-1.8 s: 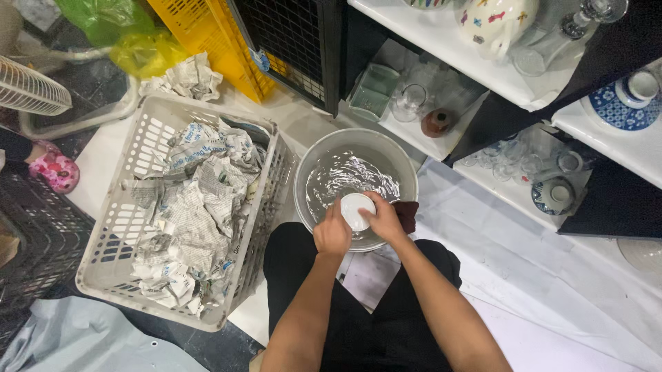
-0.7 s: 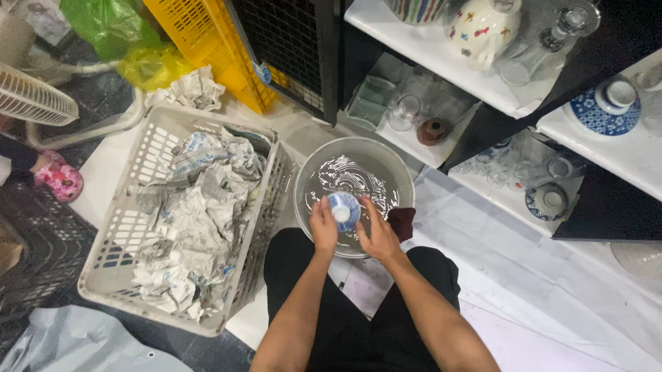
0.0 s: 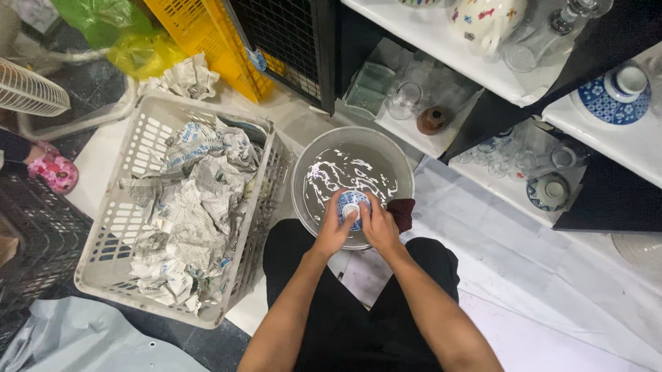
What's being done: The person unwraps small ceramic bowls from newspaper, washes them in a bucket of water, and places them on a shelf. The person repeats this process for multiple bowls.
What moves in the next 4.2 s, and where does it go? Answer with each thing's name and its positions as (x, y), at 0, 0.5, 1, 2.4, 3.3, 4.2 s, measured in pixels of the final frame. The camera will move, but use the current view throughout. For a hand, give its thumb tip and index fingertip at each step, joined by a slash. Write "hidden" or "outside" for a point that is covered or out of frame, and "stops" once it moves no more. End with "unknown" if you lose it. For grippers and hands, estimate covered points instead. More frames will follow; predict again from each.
blue-and-white patterned lid-shaped bowl: (353, 209) (353, 215) (352, 211) (355, 201) (350, 197) (368, 192)
left hand: (355, 213)/(343, 188) (356, 236)/(343, 189) (357, 234)/(339, 192) (347, 224)/(343, 220) (345, 225)/(340, 224) (340, 193)/(339, 184)
right hand: (363, 205)/(366, 193) (363, 204)/(365, 195) (355, 206)/(352, 201) (357, 191)/(358, 192) (354, 195)/(357, 192) (379, 207)/(380, 200)

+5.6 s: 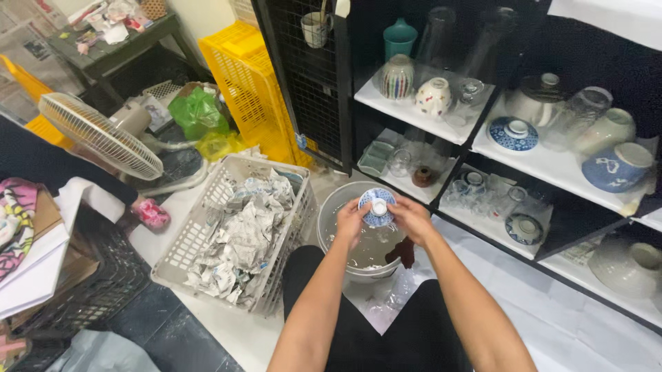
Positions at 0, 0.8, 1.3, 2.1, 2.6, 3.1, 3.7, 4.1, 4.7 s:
blue-and-white patterned lid-shaped bowl: (378, 208) (381, 213) (364, 218) (369, 224) (372, 211) (381, 221) (408, 203) (472, 186) (571, 153)
left hand: (369, 205)/(368, 198) (370, 200)/(382, 213) (362, 215)/(362, 215) (362, 210)/(360, 217) (360, 214)/(354, 213) (358, 240)/(355, 239) (390, 207)/(393, 200) (448, 189)/(450, 180) (540, 153)/(531, 145)
right hand: (391, 207)/(388, 201) (376, 218)/(374, 210) (366, 234)/(364, 213) (376, 223)/(374, 223) (379, 213)/(383, 207) (392, 229)/(388, 219) (419, 220)/(421, 204) (470, 214)/(489, 187) (581, 166)/(596, 156)

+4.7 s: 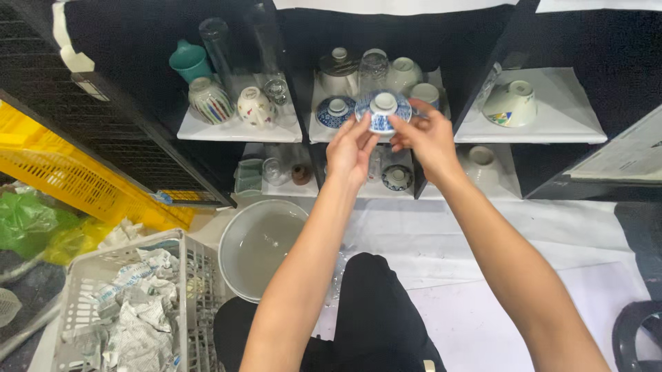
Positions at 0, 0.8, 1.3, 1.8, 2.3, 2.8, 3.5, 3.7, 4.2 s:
blue-and-white patterned lid-shaped bowl: (384, 112) (373, 62) stops
newspaper wrapping with blue and red print: (132, 278) (132, 278) (132, 278) (132, 278) (132, 278) (132, 278) (141, 261) (153, 260) (147, 261)
left hand: (365, 119)/(360, 112) (356, 80)/(350, 67) (354, 79)/(348, 67) (352, 86)/(339, 74) (291, 160)/(296, 153) (136, 279)/(131, 273) (140, 273)/(134, 267) (150, 267)/(145, 266) (144, 273)/(140, 272)
right hand: (393, 121)/(406, 104) (392, 70)/(398, 58) (390, 66)/(392, 61) (401, 61)/(401, 66) (298, 149)/(300, 146) (166, 279)/(160, 267) (147, 323)/(131, 298) (146, 323)/(131, 298) (155, 319)/(142, 296)

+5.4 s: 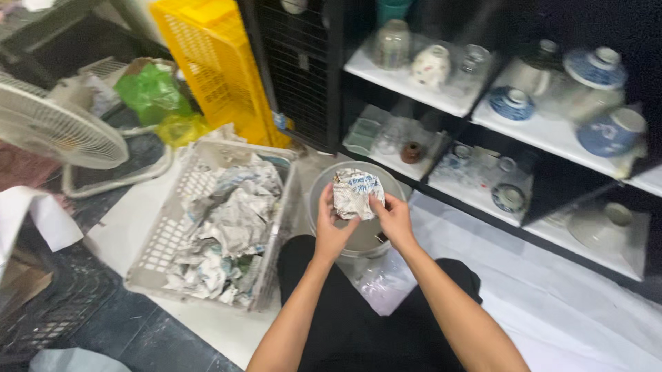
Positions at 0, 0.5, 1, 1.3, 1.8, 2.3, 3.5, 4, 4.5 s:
newspaper wrapping with blue and red print: (358, 193) (395, 209) (384, 224) (379, 239) (374, 249) (369, 251) (370, 255) (373, 257) (375, 258)
left hand: (356, 220)/(332, 189) (407, 239)/(366, 194) (360, 223)/(369, 220) (352, 239)/(360, 235) (361, 249)/(367, 247) (356, 247)/(366, 250) (369, 261)/(365, 253) (371, 262)/(362, 250) (369, 262)/(357, 248)
right hand: (371, 199)/(366, 198) (410, 216)/(404, 219) (404, 229)/(400, 229) (402, 246)/(397, 244) (393, 260)/(390, 255) (391, 265)/(394, 247) (375, 280)/(380, 271) (375, 278)/(387, 255) (395, 263)/(395, 258)

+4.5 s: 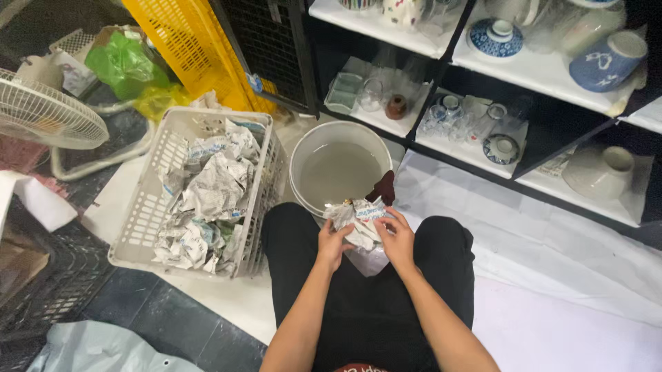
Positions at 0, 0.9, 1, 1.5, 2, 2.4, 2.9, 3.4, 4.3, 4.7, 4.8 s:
small white bowl with blue rim: hidden hidden hidden (366, 207) (373, 214) (374, 216) (373, 219) stops
newspaper wrapping with blue and red print: (358, 221) (356, 218) (358, 220) (357, 219) (358, 222) (363, 222) (348, 216) (341, 219) (350, 219) stops
left hand: (352, 225)/(340, 213) (347, 222)/(339, 211) (349, 223)/(343, 213) (349, 221)/(342, 212) (352, 223)/(350, 214) (375, 243)/(341, 207) (341, 217)/(348, 214) (349, 224)/(345, 219) (353, 229)/(338, 222) (350, 230)/(350, 213) (343, 223)/(338, 210)
right hand: (376, 223)/(376, 219) (368, 235)/(380, 210) (368, 234)/(391, 204) (389, 219)/(386, 217) (380, 221)/(378, 216) (378, 222)/(373, 222) (388, 217)/(379, 219) (387, 218)/(376, 219) (387, 218)/(378, 218) stops

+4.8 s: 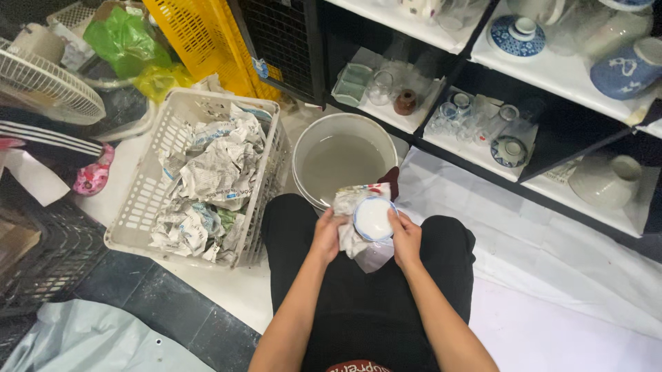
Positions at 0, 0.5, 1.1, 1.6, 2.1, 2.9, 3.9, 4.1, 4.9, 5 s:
small white bowl with blue rim: (375, 219) (365, 206) (358, 201) (377, 199) (391, 195) (346, 173) stops
newspaper wrapping with blue and red print: (351, 217) (217, 180) (210, 210) stops
left hand: (346, 219)/(341, 204) (199, 199)/(183, 186) (243, 227)/(242, 226) (223, 191)/(218, 190) (360, 229)/(349, 201) (344, 185)/(337, 188) (340, 172)/(321, 159) (343, 174)/(323, 164) (341, 174)/(325, 169) (334, 173)/(326, 170)
right hand: (391, 212)/(385, 212) (382, 199)/(375, 201) (374, 192)/(368, 195) (394, 195)/(387, 200) (405, 197)/(402, 193) (356, 166)/(356, 162) (357, 179)/(357, 172) (353, 179)/(358, 171) (352, 177)/(355, 164) (349, 179)/(353, 161)

